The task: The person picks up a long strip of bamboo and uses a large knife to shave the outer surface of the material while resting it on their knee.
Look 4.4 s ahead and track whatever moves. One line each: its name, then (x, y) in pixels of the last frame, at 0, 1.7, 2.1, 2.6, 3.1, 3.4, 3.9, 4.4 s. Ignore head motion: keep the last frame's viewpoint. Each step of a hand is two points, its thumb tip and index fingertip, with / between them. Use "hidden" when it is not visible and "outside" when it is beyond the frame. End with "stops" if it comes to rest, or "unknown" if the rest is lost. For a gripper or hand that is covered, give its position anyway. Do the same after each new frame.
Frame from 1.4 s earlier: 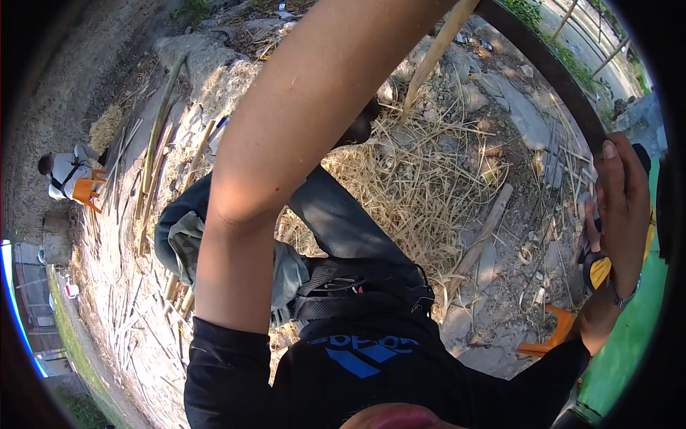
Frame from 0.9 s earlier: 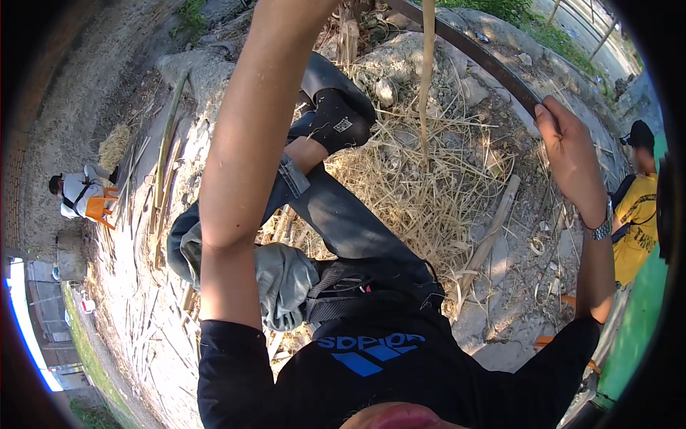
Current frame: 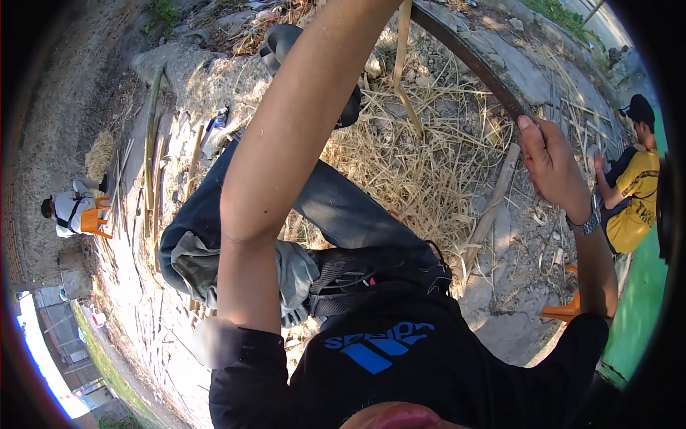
large knife with wooden handle: (485, 71) (484, 52) (519, 34) (452, 57) (464, 84) (479, 75) (512, 34) (490, 4)
long flat bamboo strip: (403, 38) (441, 2) outside outside (431, 33) (438, 23) (431, 1) outside
thin bamboo sliver: hidden outside outside outside (440, 16) hidden hidden hidden
right hand: (526, 120)/(529, 137) (511, 74)/(517, 101) (550, 77)/(559, 110) (483, 88)/(495, 110) (499, 139)/(504, 150) (510, 127)/(510, 144) (536, 79)/(534, 106) (499, 41)/(507, 68)

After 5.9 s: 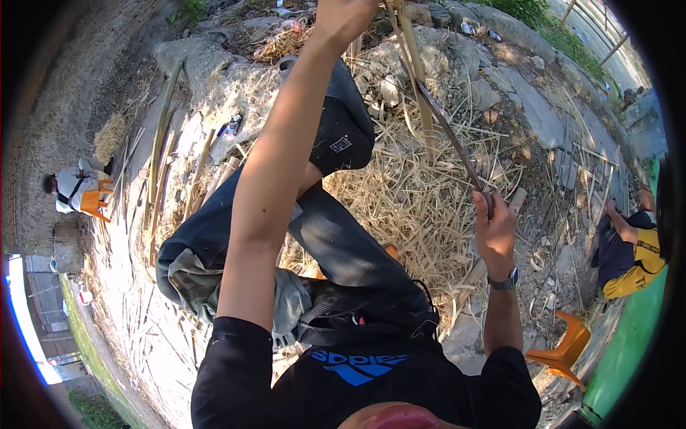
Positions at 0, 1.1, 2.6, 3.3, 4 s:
large knife with wooden handle: (456, 147) (424, 198) (412, 42) (213, 88) (287, 172)
long flat bamboo strip: (411, 48) (417, 93) (250, 250) (244, 135) (297, 162)
thin bamboo sliver: (403, 51) (409, 103) (336, 40) stops
left hand: outside (409, 36)/(400, 23) (245, 316)/(262, 293) (238, 218)/(249, 209) (281, 195)/(294, 205)
right hand: (478, 188)/(484, 201) (435, 226)/(440, 238) (293, 157)/(322, 151) (272, 141)/(297, 130) (331, 181)/(342, 157)

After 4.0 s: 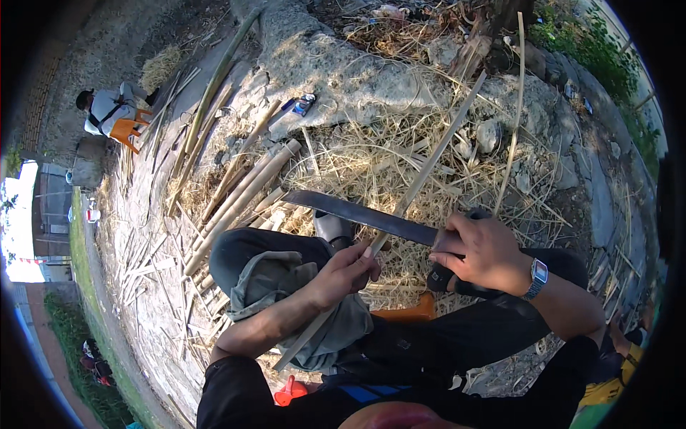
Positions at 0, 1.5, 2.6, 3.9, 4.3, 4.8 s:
large knife with wooden handle: (386, 223) (391, 222) (528, 88) (393, 148) (319, 268) (279, 263)
long flat bamboo strip: (399, 212) (416, 237) (309, 223) (232, 247) (292, 253) (309, 245)
left hand: (370, 246)/(379, 259) (387, 276)/(397, 265) (291, 284)/(305, 277) (239, 279)/(258, 271) (291, 292)/(290, 289) (303, 279)/(295, 272)
right hand: (434, 257)/(452, 232) (442, 265)/(465, 255) (529, 133)/(520, 151) (373, 213)/(395, 209) (359, 322)/(379, 302) (343, 298)/(374, 275)

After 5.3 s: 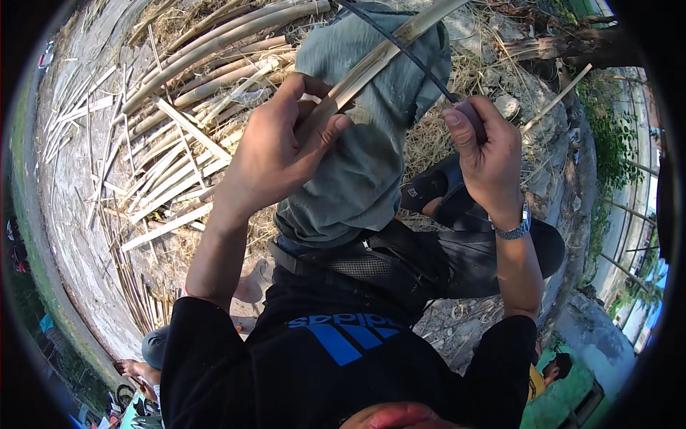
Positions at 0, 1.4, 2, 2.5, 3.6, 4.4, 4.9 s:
large knife with wooden handle: (413, 59) (371, 19) (320, 61) (328, 31) (366, 1) (551, 55) (319, 165)
long flat bamboo strip: (364, 71) (354, 59) (380, 59) (349, 87) (338, 70) (338, 55) (332, 77)
left hand: (341, 113)/(320, 102) (301, 130)/(299, 161) (312, 126)/(301, 149) (279, 118)/(276, 155) (270, 107)/(271, 136) (232, 128)/(236, 158) (234, 172)/(226, 198)
right hand: (444, 111)/(453, 115) (410, 92)/(432, 98) (384, 118)/(412, 119) (388, 103)/(423, 107) (418, 90)/(443, 94) (559, 105)/(547, 126) (387, 218)/(425, 196)

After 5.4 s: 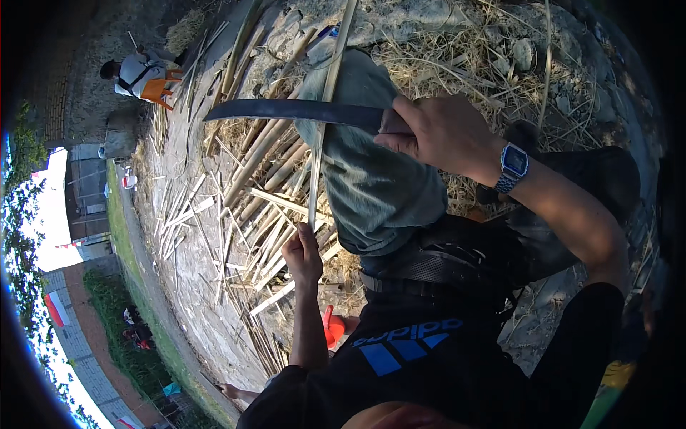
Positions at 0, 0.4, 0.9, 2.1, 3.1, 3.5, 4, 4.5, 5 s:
large knife with wooden handle: (322, 112) (389, 2) (335, 79) (302, 99) (312, 129) (310, 116) (309, 137) (334, 32) outside
long flat bamboo strip: (320, 134) (330, 115) (322, 140) (326, 128) (339, 149) (335, 145) (338, 158) (338, 138) (351, 147)
left hand: (301, 221)/(315, 244) (296, 229)/(306, 248) (284, 265)/(292, 281) (307, 178)/(324, 201) (326, 179)/(343, 206) (325, 174)/(342, 200) (322, 192)/(337, 217) (315, 222)/(327, 247) (311, 244)/(324, 264)
right hand: (387, 134)/(407, 115) (419, 33)/(439, 36) (394, 115)/(415, 95) (366, 121)/(396, 103) (375, 152)/(406, 128) (369, 137)/(404, 118) (371, 123)/(395, 101) (391, 73)/(419, 67) outside/(486, 17)

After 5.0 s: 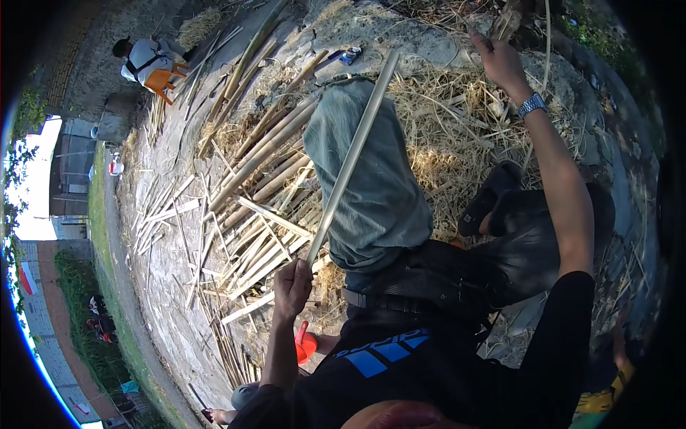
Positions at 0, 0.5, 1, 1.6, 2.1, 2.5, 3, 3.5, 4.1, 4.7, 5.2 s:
large knife with wooden handle: (463, 21) (376, 54) (314, 175) (314, 146) (318, 166) (324, 179) (333, 101) (323, 125) (507, 19) (401, 90) (428, 93)
long flat bamboo strip: (347, 166) (344, 145) (351, 159) (349, 153) (345, 157) (341, 164) (343, 148) (341, 158) (328, 174) (349, 167) (344, 175)
left hand: (300, 253)/(309, 274) (321, 209)/(321, 216) (341, 191)/(337, 208) (340, 180)/(341, 203) (333, 194)/(332, 212) (330, 204)/(327, 224) (327, 201)/(330, 217) (319, 219)/(321, 237) (305, 228)/(303, 231) (332, 188)/(336, 196) (331, 187)/(329, 202)
right hand: (467, 33)/(486, 60) (411, 109)/(426, 103) (372, 190)/(397, 172) (377, 169)/(401, 154) (381, 173)/(408, 155) (388, 180)/(412, 157) (391, 147)/(415, 133) (390, 142)/(411, 129) (507, 52)/(518, 74) (443, 142)/(451, 129) (456, 128)/(465, 137)

